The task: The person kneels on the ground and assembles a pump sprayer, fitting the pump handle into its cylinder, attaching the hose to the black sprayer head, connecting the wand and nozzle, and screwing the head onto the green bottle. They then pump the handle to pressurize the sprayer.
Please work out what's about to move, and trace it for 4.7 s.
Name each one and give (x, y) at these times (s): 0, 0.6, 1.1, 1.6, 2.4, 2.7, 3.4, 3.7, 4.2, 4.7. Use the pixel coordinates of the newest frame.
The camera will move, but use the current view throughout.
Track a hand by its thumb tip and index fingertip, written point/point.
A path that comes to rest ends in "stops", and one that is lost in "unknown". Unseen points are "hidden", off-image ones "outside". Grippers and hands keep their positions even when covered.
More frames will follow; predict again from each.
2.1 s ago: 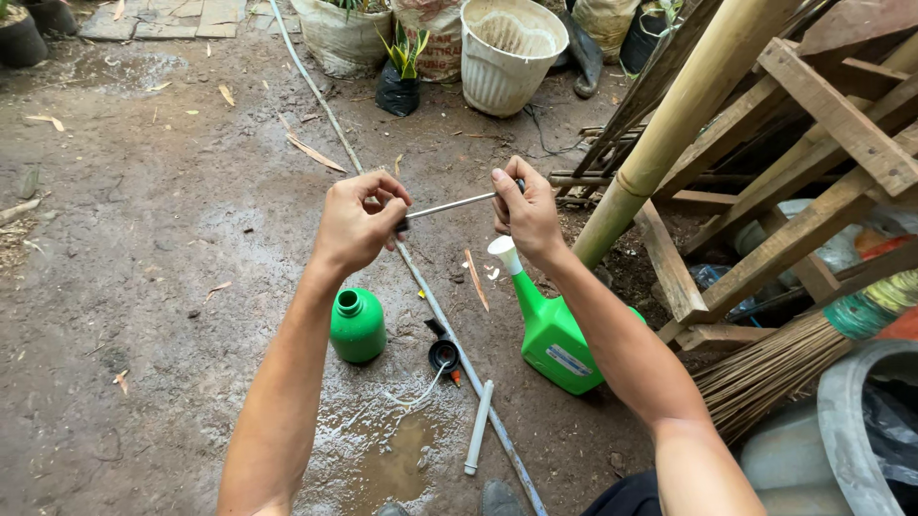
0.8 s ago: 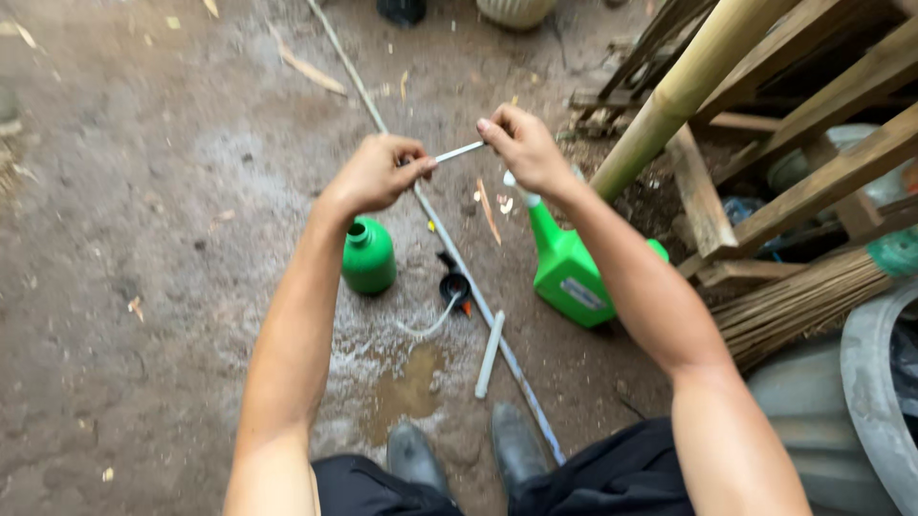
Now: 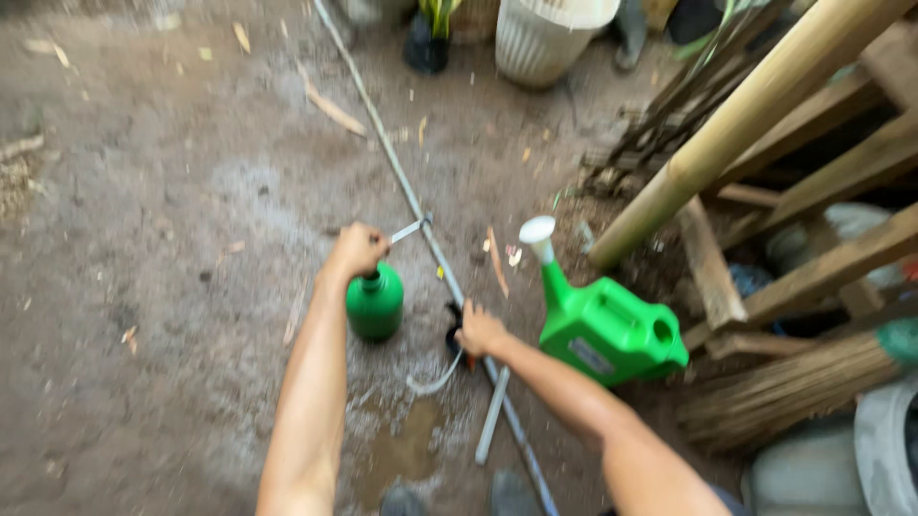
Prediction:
metal pump rod with orange handle: (397, 236) (390, 225) (406, 192) (431, 184) (455, 201) (454, 202) (466, 196) (471, 197) (445, 218) (451, 216)
black and orange sprayer head with hose: (458, 337) (465, 318) (500, 204) (578, 153) (568, 155) (559, 162) (515, 179) (508, 186) (492, 208) (498, 220)
left hand: (399, 235)/(396, 239) (398, 233)/(387, 226) (411, 184)/(414, 175) (395, 193)/(416, 183) (419, 199)/(442, 199) (422, 199)/(442, 200) (436, 193)/(449, 192) (445, 187)/(445, 187) (462, 195)/(453, 187) (469, 196)/(453, 189)
right hand: (448, 334)/(466, 290) (459, 317)/(469, 300) (500, 192)/(487, 188) (575, 157)/(562, 149) (568, 157)/(542, 160) (559, 160)/(538, 161) (568, 144)/(503, 174) (583, 147)/(493, 176) (532, 194)/(482, 189) (523, 213)/(485, 186)

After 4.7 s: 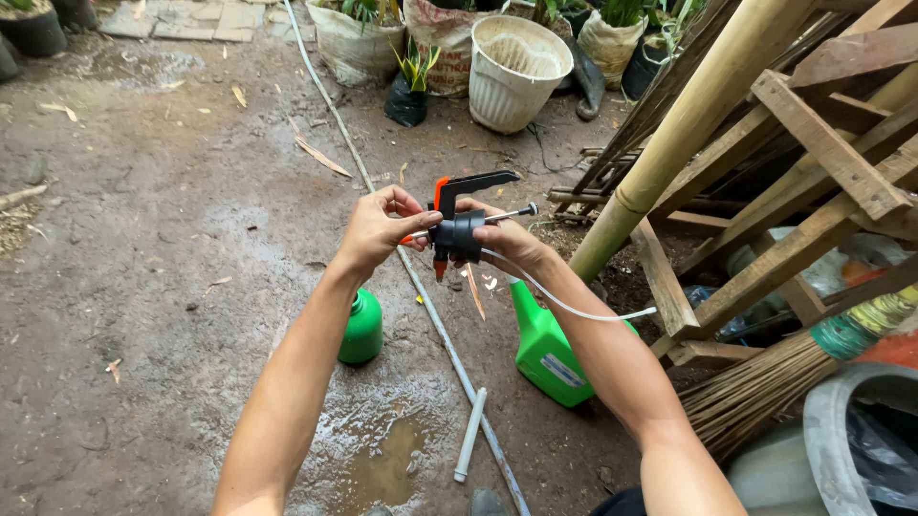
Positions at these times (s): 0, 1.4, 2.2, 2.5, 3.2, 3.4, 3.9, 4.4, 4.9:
metal pump rod with orange handle: (419, 235) (417, 211) (419, 208) (418, 203) (423, 210) (418, 211) (426, 207) (426, 211) (427, 201)
black and orange sprayer head with hose: (458, 234) (457, 210) (478, 202) (476, 199) (471, 206) stops
left hand: (434, 217)/(420, 212) (430, 224)/(423, 190) (442, 227)/(433, 183) (437, 226)/(431, 178) (432, 195)/(431, 212) (440, 213)/(435, 192) (448, 221)/(435, 210) (451, 224)/(441, 211) (451, 211)/(440, 185)
right hand: (480, 229)/(449, 209) (480, 199)/(455, 190) (507, 185)/(475, 180) (508, 186)/(474, 176) (498, 199)/(466, 182) (499, 199)/(466, 182) (500, 208)/(474, 177) (498, 216)/(463, 187) (501, 209)/(462, 179)

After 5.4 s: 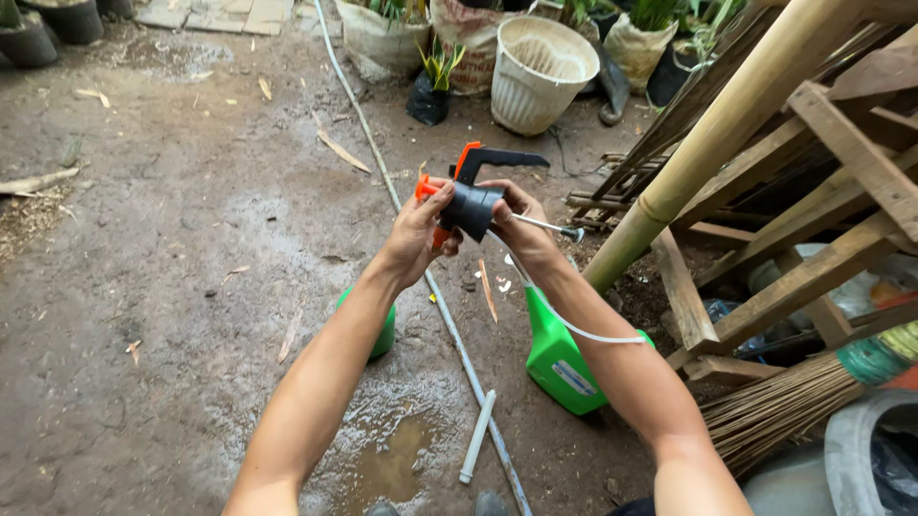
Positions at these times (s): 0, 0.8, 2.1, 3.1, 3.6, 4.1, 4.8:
metal pump rod with orange handle: (430, 191) (397, 169) (443, 205) (449, 203) (445, 203) (317, 164) (346, 241)
black and orange sprayer head with hose: (468, 206) (431, 201) (465, 240) (467, 241) (463, 238) (352, 183) (291, 246)
left hand: (445, 187)/(452, 186) (413, 180)/(416, 168) (451, 224)/(458, 203) (461, 222)/(468, 206) (456, 221)/(461, 203) (330, 157)/(342, 168) (253, 212)/(278, 233)
right hand: (501, 207)/(482, 185) (518, 185)/(497, 168) (470, 226)/(466, 198) (476, 227)/(478, 195) (470, 222)/(471, 190) (499, 199)/(508, 173) (497, 419)/(477, 416)

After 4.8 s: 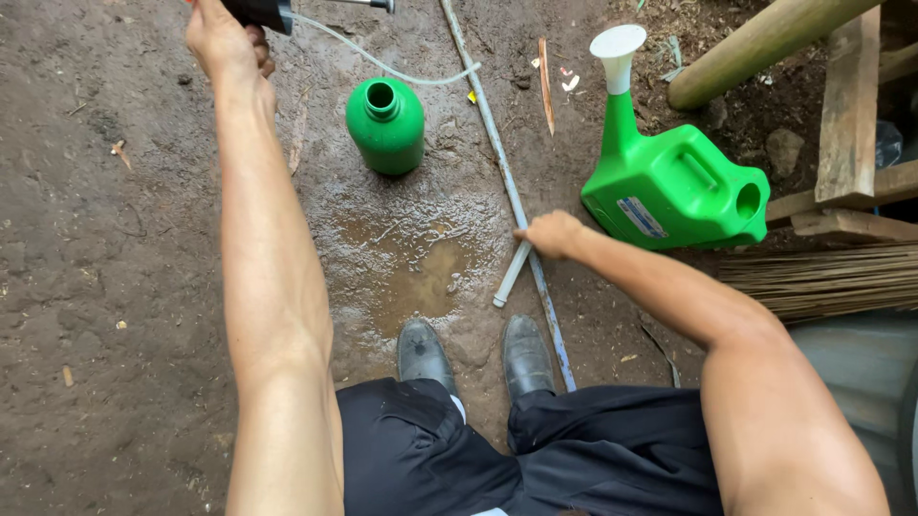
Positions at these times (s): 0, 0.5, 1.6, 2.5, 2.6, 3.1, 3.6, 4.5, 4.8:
metal pump rod with orange handle: (344, 3) outside outside outside outside outside outside outside outside
black and orange sprayer head with hose: (261, 11) outside outside outside outside outside outside outside outside
translucent white pump cylinder: (514, 271) (518, 123) (584, 10) outside outside (572, 4) (572, 8) (563, 24) (599, 19)
right hand: (535, 243)/(514, 237) (543, 127)/(546, 98) (593, 23)/outside (576, 21)/outside (571, 33)/outside (580, 31)/outside (577, 35)/outside (573, 51)/(590, 3) (548, 29)/outside

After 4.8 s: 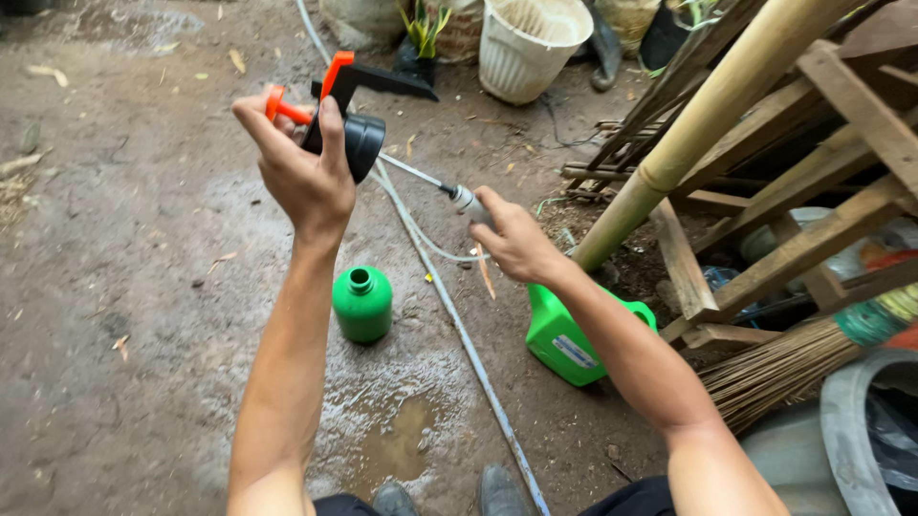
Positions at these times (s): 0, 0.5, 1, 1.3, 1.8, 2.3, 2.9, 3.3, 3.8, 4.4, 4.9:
metal pump rod with orange handle: (291, 113) (304, 118) (288, 109) (290, 109) (301, 110) (301, 110) (308, 111) (312, 113) (332, 116) stops
black and orange sprayer head with hose: (353, 140) (365, 146) (360, 142) (365, 142) (376, 147) (375, 148) (383, 152) (386, 157) stops
translucent white pump cylinder: (478, 209) (478, 209) (489, 210) (496, 216) (497, 221) (491, 220) (505, 241) (500, 236) (498, 233) (484, 234) (480, 244)
left hand: (329, 101)/(283, 98) (341, 107)/(291, 100) (333, 104)/(282, 101) (336, 105)/(277, 98) (350, 115)/(291, 105) (349, 114)/(292, 108) (362, 122)/(301, 109) (369, 120)/(305, 112) (379, 122)/(318, 101) (371, 120)/(323, 107) (374, 121)/(328, 112)
right hand: (468, 224)/(469, 210) (469, 203)/(477, 225) (475, 212)/(471, 209) (477, 216)/(471, 202) (487, 222)/(481, 218) (478, 226)/(475, 211) (496, 207)/(472, 236) (492, 214)/(480, 235) (498, 218)/(480, 235) (483, 210)/(471, 229) (476, 215)/(470, 239)

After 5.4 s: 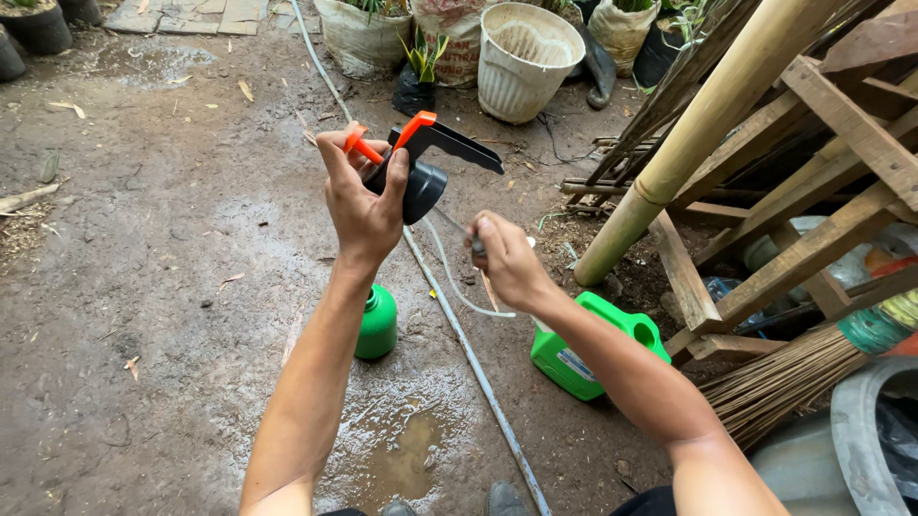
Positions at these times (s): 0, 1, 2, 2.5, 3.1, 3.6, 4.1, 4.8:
metal pump rod with orange handle: (367, 151) (393, 160) (314, 146) (292, 153) (301, 158) (327, 158) (321, 155) (351, 180)
black and orange sprayer head with hose: (416, 185) (435, 195) (363, 174) (342, 180) (348, 188) (379, 185) (378, 185) (391, 208)
translucent white pump cylinder: (480, 251) (484, 248) (444, 224) (411, 219) (404, 219) (423, 220) (424, 217) (429, 241)
left hand: (402, 151)/(361, 137) (421, 161)/(389, 147) (333, 136)/(316, 140) (304, 142)/(300, 150) (316, 149)/(309, 157) (348, 147)/(334, 149) (333, 144)/(332, 147) (337, 149)/(351, 176)
right hand: (477, 222)/(468, 248) (462, 239)/(461, 224) (458, 257)/(451, 218) (431, 254)/(428, 207) (417, 249)/(420, 211) (432, 243)/(431, 207) (433, 238)/(435, 206) (429, 252)/(436, 251)

